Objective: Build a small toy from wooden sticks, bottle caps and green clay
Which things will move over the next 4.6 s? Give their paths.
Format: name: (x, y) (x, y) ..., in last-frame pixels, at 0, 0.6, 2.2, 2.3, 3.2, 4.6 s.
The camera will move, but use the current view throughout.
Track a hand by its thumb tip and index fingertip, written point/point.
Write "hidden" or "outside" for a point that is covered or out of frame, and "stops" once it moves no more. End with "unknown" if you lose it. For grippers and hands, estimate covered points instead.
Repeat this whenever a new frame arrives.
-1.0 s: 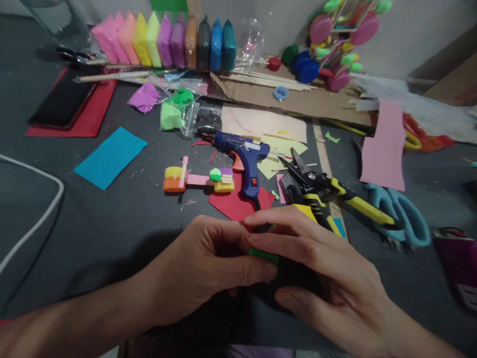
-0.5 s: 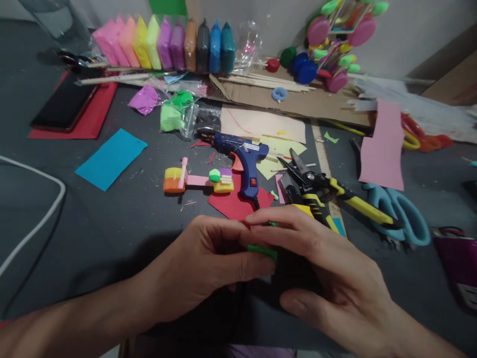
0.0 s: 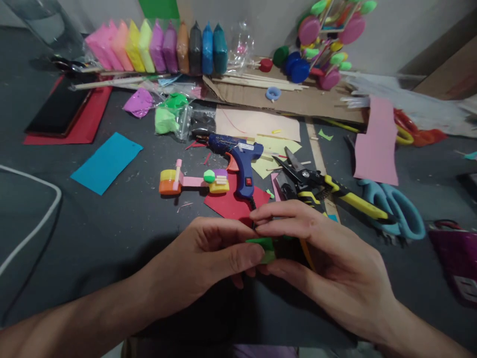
two-tone green clay piece: (262, 249) (265, 249) (269, 251) (266, 253) (269, 238) (265, 243)
left hand: (271, 249)/(272, 264) (267, 242)/(261, 262) (267, 233)/(272, 260) (266, 233)/(264, 257) (268, 240)/(264, 242) (270, 240)/(265, 251)
right hand: (260, 262)/(256, 235) (259, 277)/(256, 222) (283, 251)/(272, 250) (282, 252)/(271, 251) (269, 239)/(266, 252) (267, 240)/(266, 256)

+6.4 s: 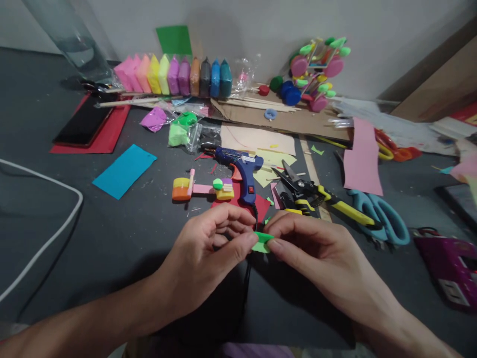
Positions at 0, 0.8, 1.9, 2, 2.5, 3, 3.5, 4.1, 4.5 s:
two-tone green clay piece: (262, 242) (267, 219) (229, 184) stops
left hand: (260, 233)/(257, 227) (246, 220)/(246, 231) (246, 217)/(244, 216) (245, 218)/(244, 217) (245, 221)/(244, 220) (246, 223)/(245, 224) stops
right hand: (262, 237)/(266, 249) (263, 215)/(272, 230) (226, 181)/(240, 193) (226, 182)/(240, 194) (235, 181)/(233, 183) (227, 183)/(226, 185) (244, 176)/(236, 178) (236, 194)/(224, 187) (237, 196)/(225, 188)

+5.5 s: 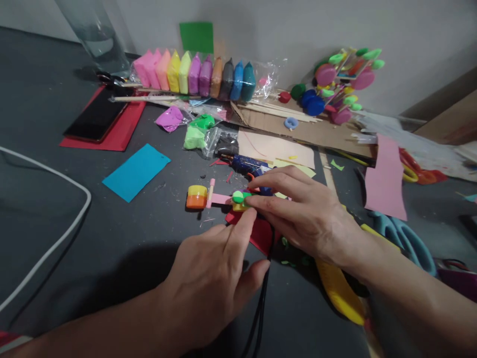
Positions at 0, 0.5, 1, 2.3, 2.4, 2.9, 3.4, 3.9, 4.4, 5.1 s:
two-tone green clay piece: (248, 198) (247, 196) (246, 198) (249, 206) (262, 204) (308, 261) (308, 264) (300, 261) (294, 260) (288, 257)
stick and bottle cap toy bike: (221, 199) (221, 199) (221, 199) (216, 204) (225, 196) (250, 221) (248, 235) (242, 233) (237, 229) (233, 227)
left hand: (263, 256)/(255, 212) (260, 254)/(250, 208) (260, 255)/(251, 209) (188, 175)/(179, 160) (161, 170)/(149, 153) (283, 262)/(278, 209) (289, 257)/(285, 219) (283, 268)/(282, 224) (280, 260)/(279, 222) (282, 260)/(278, 222)
right hand: (258, 208)/(247, 203) (258, 205)/(247, 202) (253, 202)/(245, 202) (247, 214)/(243, 168) (258, 213)/(260, 162) (284, 262)/(322, 203) (314, 270)/(318, 249) (295, 265)/(295, 248) (287, 274)/(294, 246) (286, 267)/(286, 239)

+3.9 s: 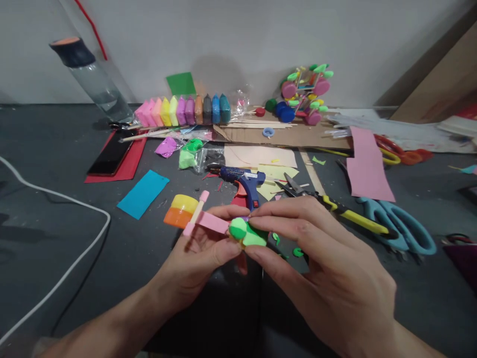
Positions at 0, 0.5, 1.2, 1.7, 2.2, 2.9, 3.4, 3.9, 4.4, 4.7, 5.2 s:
two-tone green clay piece: (254, 236) (252, 237) (249, 236) (247, 236) (248, 235) (253, 237) (249, 237) (247, 237) (241, 232) (245, 236) (251, 244)
stick and bottle cap toy bike: (214, 223) (211, 221) (208, 220) (208, 220) (208, 221) (213, 223) (209, 221) (207, 219) (202, 215) (206, 218) (214, 222)
left hand: (245, 243)/(246, 214) (244, 239)/(247, 214) (246, 239)/(245, 213) (246, 239)/(245, 212) (246, 238)/(244, 211) (249, 243)/(248, 215) (246, 240)/(244, 210) (245, 237)/(244, 208) (241, 230)/(243, 205) (246, 237)/(244, 209) (252, 244)/(254, 219)
right hand: (251, 240)/(247, 226) (248, 248)/(243, 223) (250, 244)/(241, 221) (251, 241)/(239, 226) (253, 245)/(242, 228) (248, 234)/(241, 230) (259, 231)/(243, 221) (262, 230)/(242, 219) (259, 230)/(235, 219) (260, 231)/(237, 215) (256, 242)/(236, 228)

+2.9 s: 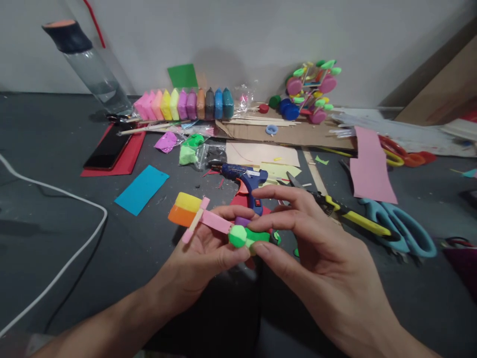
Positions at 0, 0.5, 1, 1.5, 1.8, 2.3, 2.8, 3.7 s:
two-tone green clay piece: (257, 238) (253, 238) (252, 238) (246, 233) (250, 236) (256, 245) (263, 259) (242, 223)
stick and bottle cap toy bike: (215, 222) (212, 220) (210, 218) (205, 214) (209, 217) (217, 221) (227, 227) (201, 215)
left hand: (254, 244)/(252, 214) (250, 241)/(248, 209) (250, 238)/(248, 207) (247, 231)/(247, 204) (251, 238)/(248, 208) (257, 246)/(259, 218) (268, 255)/(276, 243) (238, 228)/(232, 208)
right hand: (253, 234)/(246, 230) (265, 232)/(248, 220) (268, 231)/(247, 219) (265, 231)/(240, 218) (266, 232)/(242, 214) (261, 244)/(240, 228) (259, 245)/(253, 246) (305, 233)/(323, 246)

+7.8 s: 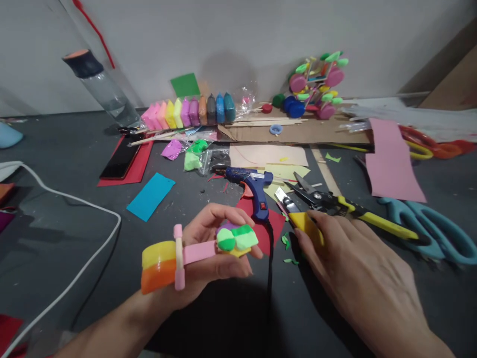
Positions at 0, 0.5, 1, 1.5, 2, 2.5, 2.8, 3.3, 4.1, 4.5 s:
two-tone green clay piece: (245, 237) (256, 268) (254, 261) (254, 261) (252, 258) (254, 258) (256, 260) (258, 262) stops
stick and bottle cap toy bike: (199, 253) (203, 268) (207, 262) (207, 260) (204, 255) (207, 255) (207, 256) (215, 262) (212, 263) (206, 264)
yellow utility knife: (307, 227) (319, 277) stops
left hand: (252, 272)/(242, 223) (256, 313)/(258, 250) (256, 311)/(252, 249) (255, 303)/(251, 247) (249, 282)/(254, 246) (247, 285)/(254, 249) (251, 289)/(256, 248) (267, 302)/(253, 248) (269, 305)/(255, 250) (264, 308)/(259, 241)
right hand: (301, 230)/(308, 224) (264, 271)/(251, 251) (258, 260)/(243, 252) (256, 267)/(245, 256) (264, 264)/(251, 244) (262, 264)/(251, 255) (261, 265)/(248, 248) (256, 263)/(243, 253) (261, 265)/(246, 250) (266, 271)/(251, 247)

